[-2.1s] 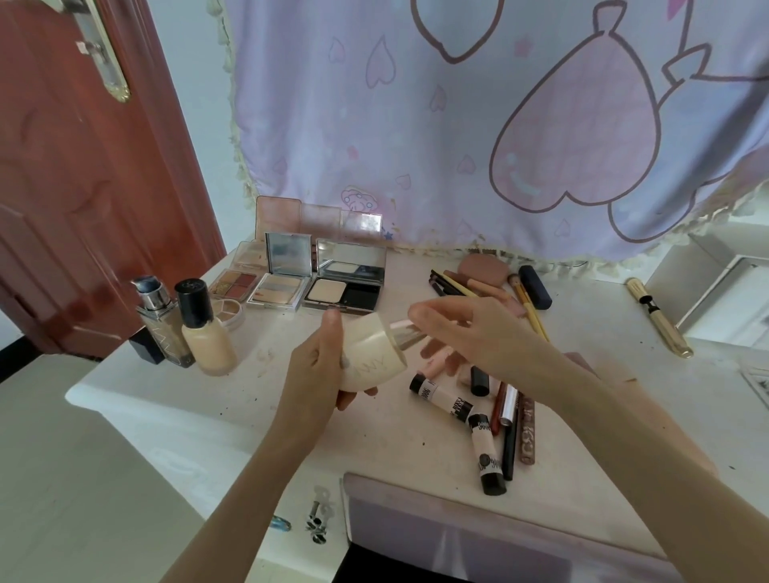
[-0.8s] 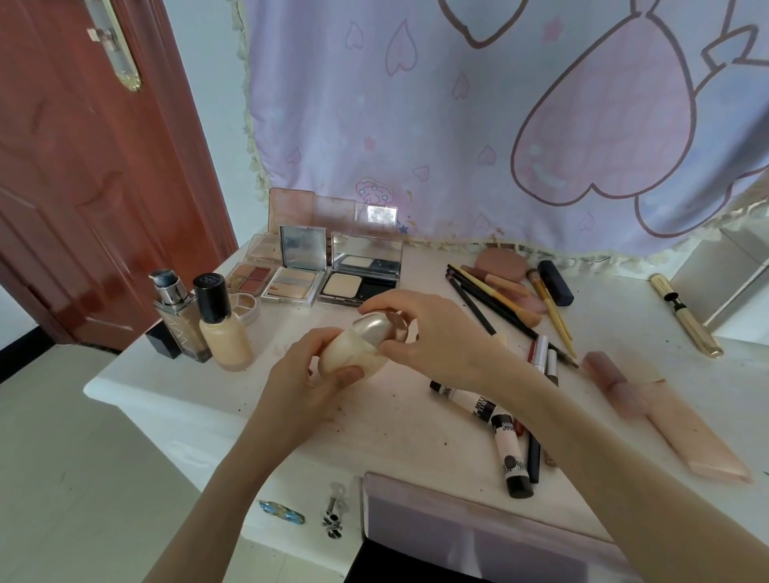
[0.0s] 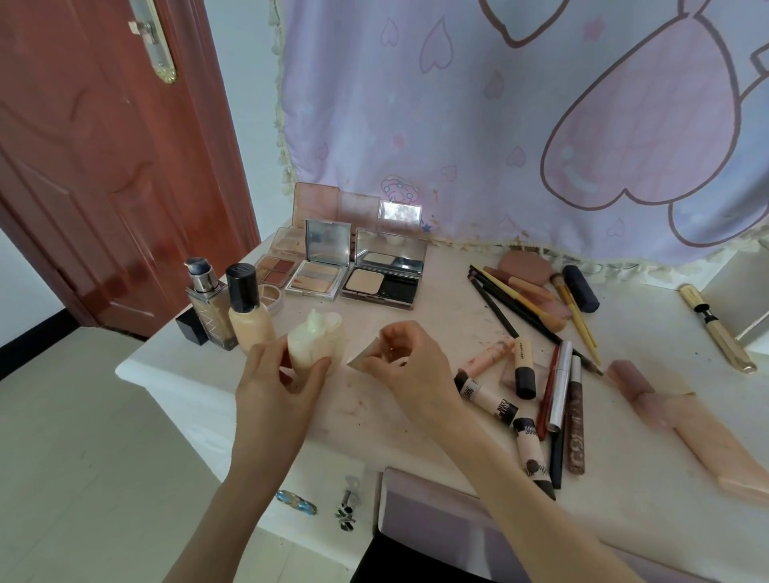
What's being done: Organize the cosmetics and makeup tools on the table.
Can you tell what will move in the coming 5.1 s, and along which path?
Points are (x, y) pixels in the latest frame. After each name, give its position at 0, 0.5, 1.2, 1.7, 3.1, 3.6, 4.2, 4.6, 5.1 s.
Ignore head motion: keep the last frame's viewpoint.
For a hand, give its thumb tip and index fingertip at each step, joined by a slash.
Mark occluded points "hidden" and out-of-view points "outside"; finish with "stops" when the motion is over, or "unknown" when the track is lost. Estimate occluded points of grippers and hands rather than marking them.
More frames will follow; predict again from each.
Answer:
silver bottle cap: (370, 355) (340, 359) stops
square pink blush compact: (547, 303) (547, 303) (553, 303) (556, 303) (565, 299) (529, 334) (530, 345) (520, 335) (507, 348)
left hand: (326, 361)/(302, 351) (319, 353)/(286, 340) (444, 358)/(459, 333) (467, 349)/(480, 324) (455, 341)/(470, 319) (556, 373)/(535, 290) (553, 383)/(538, 295) (504, 332)/(504, 338) (498, 342)/(515, 361)
right hand: (364, 356)/(375, 334) (342, 354)/(350, 352) (546, 303)/(531, 290) (550, 308)/(544, 301) (567, 289)/(548, 285) (527, 330)/(505, 313) (523, 330)/(492, 323) (507, 366)/(503, 307) (490, 374)/(485, 318)

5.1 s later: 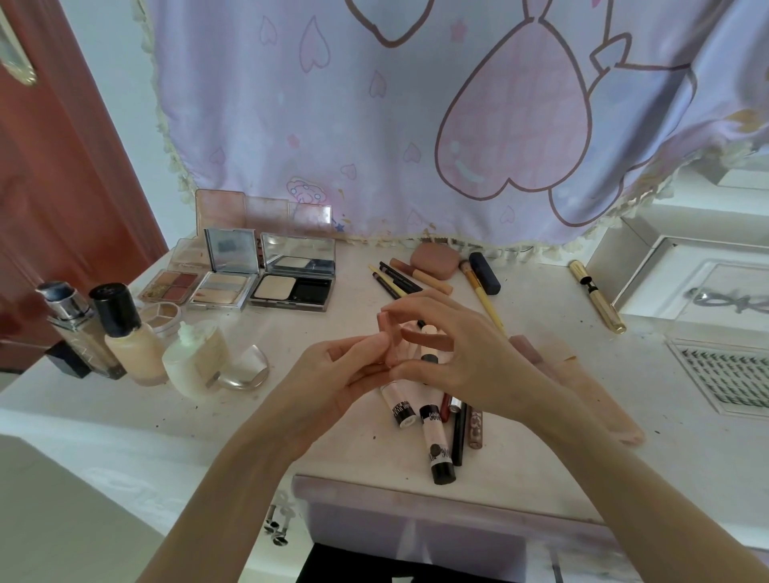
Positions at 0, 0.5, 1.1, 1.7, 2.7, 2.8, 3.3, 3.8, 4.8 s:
square pink blush compact: (392, 340) (387, 345) (375, 339) (361, 339) (273, 292) (253, 296) (205, 325) (195, 327) (199, 323)
left hand: (384, 335)/(409, 350) (379, 342)/(404, 357) (343, 330)/(374, 325) (337, 352)/(339, 322) (350, 382)/(352, 363) (349, 372)/(351, 360) (350, 383)/(351, 352) (349, 383)/(349, 355) (376, 341)/(385, 307)
right hand: (382, 367)/(376, 313) (379, 372)/(371, 321) (393, 342)/(388, 299) (407, 284)/(385, 290) (312, 242)/(307, 250) (294, 245)/(287, 250) (241, 272)/(229, 280) (241, 264)/(242, 272) (422, 264)/(431, 245)

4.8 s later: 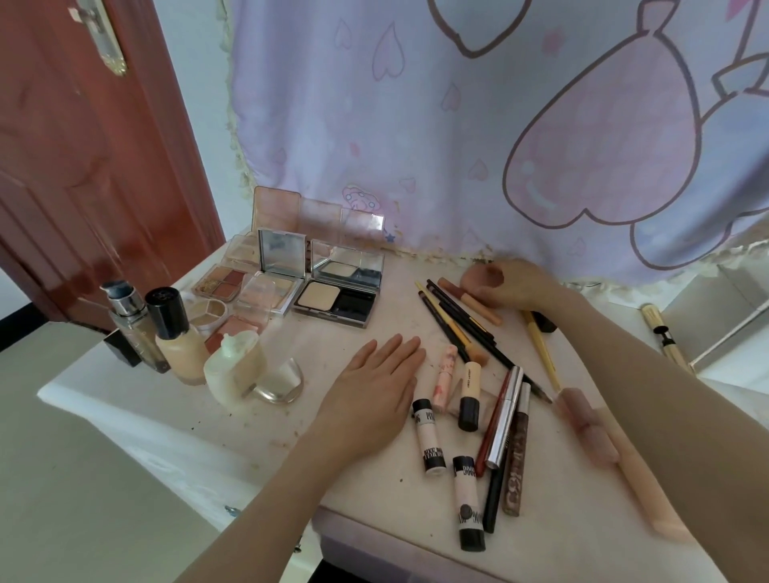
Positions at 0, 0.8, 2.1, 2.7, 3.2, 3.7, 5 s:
round pink powder compact: (482, 281) (480, 242) (539, 317) (517, 323) (464, 317) (415, 328) (323, 305)
left hand: (415, 370)/(428, 333) (415, 367)/(428, 332) (545, 327)/(550, 286) (492, 279)/(512, 303) (433, 317)/(461, 308) (427, 326)/(406, 308) (367, 397)/(372, 384)
right hand: (473, 288)/(484, 267) (466, 255)/(485, 229) (549, 310)/(508, 290) (560, 304)/(500, 306) (440, 260)/(465, 307) (424, 251)/(438, 326) (351, 243)/(347, 261)

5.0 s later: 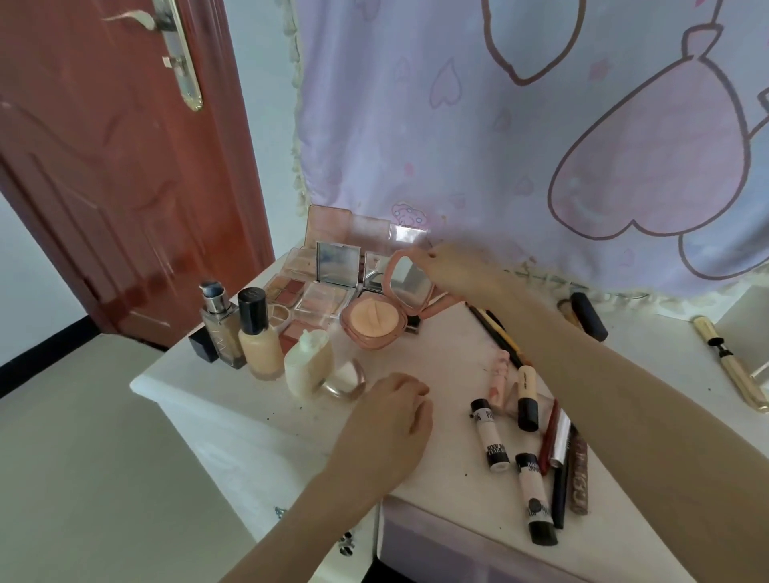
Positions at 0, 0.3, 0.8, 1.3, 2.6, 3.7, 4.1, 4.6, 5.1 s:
round pink powder compact: (382, 310) (364, 323) (356, 328) (358, 334) (377, 343) stops
small clear highlighter compact: (529, 403) (529, 403) (529, 403) (529, 403) (529, 403) (546, 381) (549, 369) (542, 408) (532, 419)
left hand: (429, 395)/(429, 385) (432, 419)/(441, 396) (427, 421)/(438, 405) (407, 422)/(417, 411) (455, 400)/(464, 356) (470, 366)/(484, 340) (494, 376)/(501, 340) (557, 433)/(558, 362) (549, 449)/(556, 374)
right hand: (409, 253)/(403, 270) (380, 261)/(387, 290) (373, 264)/(374, 286) (369, 267)/(370, 290) (517, 299)/(500, 303) (537, 387)/(533, 347) (555, 372)/(551, 338) (554, 386)/(517, 383) (543, 409)/(506, 406)

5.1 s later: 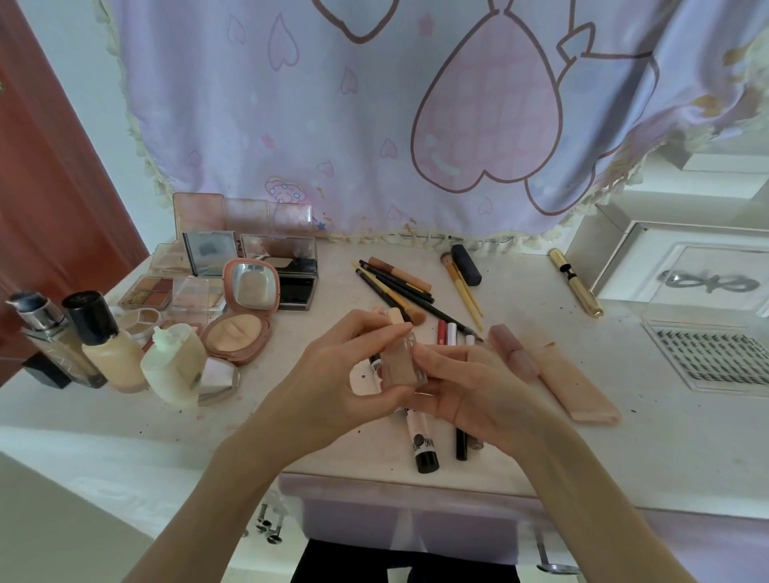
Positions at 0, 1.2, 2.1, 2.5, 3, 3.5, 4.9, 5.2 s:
small clear highlighter compact: (400, 363) (299, 348) (291, 348) stops
flat peach cosmetic tube: (577, 385) (577, 385) (577, 385) (577, 385) (599, 369) (611, 310) (389, 321) (353, 343)
beige tube cap: (535, 337) (535, 337) (535, 337) (535, 337) (546, 339) (503, 302) (336, 339) (295, 369)
left hand: (413, 386)/(418, 318) (297, 291)/(308, 293) (315, 289)/(325, 275) (464, 352)/(476, 322) (523, 331)/(537, 306) (510, 297)/(500, 295) (357, 349)/(340, 314) (314, 384)/(299, 343)
right hand: (407, 351)/(377, 358) (313, 330)/(312, 327) (352, 320)/(344, 313) (539, 351)/(542, 331) (558, 373)/(577, 353) (575, 284)/(533, 323) (390, 310)/(383, 318) (365, 335)/(355, 337)

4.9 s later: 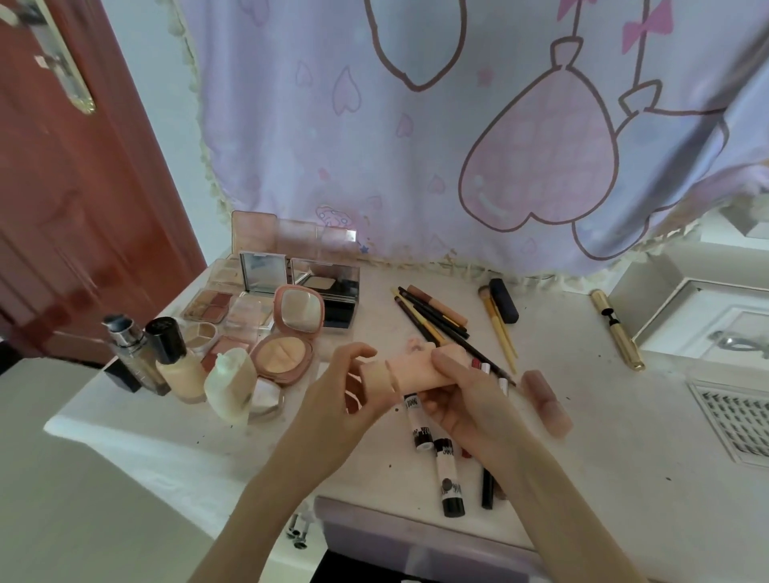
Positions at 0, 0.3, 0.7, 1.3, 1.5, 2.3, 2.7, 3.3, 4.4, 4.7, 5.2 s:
flat peach cosmetic tube: (427, 369) (391, 386) (361, 423) (359, 427) (361, 430) (351, 418) (358, 420) stops
beige tube cap: (376, 381) (336, 403) (297, 435) (302, 425) (302, 425) (302, 414) stops
dusty pink lip gloss: (546, 403) (546, 403) (546, 403) (546, 403) (546, 403) (546, 403) (543, 388) (540, 366) (559, 345) (540, 342) (555, 343)
pink makeup stick with black ends: (418, 423) (418, 423) hidden hidden hidden hidden (429, 416) (435, 367) (446, 334) stops
pink makeup stick with black ends: (448, 477) (448, 477) (448, 477) (448, 477) (450, 478) (456, 482) (459, 484) hidden (478, 355) stops
beige concealer stick with black cap: (435, 369) (435, 369) (435, 369) (435, 369) (435, 369) (435, 369) (435, 369) (445, 347) (457, 317) stops
slim pink patterned tube: (416, 362) (416, 362) (416, 362) (416, 362) (416, 362) (416, 362) (416, 362) (426, 343) (442, 317) stops
bunch of makeup pencils: (490, 481) (490, 481) (490, 481) (490, 481) (490, 481) (490, 481) (484, 422) (504, 377) (499, 325) stops
left hand: (395, 392)/(382, 360) (352, 419)/(341, 379) (303, 447)/(294, 389) (303, 441)/(300, 408) (299, 444)/(301, 413) (297, 416)/(297, 402) (451, 473)/(454, 437) (528, 413)/(511, 372) (555, 342)/(553, 333) (511, 319)/(519, 332) (546, 338)/(545, 343)
right hand: (427, 353)/(419, 356) (402, 374)/(391, 373) (370, 421)/(375, 387) (365, 408)/(385, 389) (362, 414)/(380, 383) (348, 429)/(350, 382) (477, 419)/(483, 386) (536, 392)/(531, 349) (577, 320)/(545, 343) (555, 334)/(549, 341) (571, 327)/(563, 326)

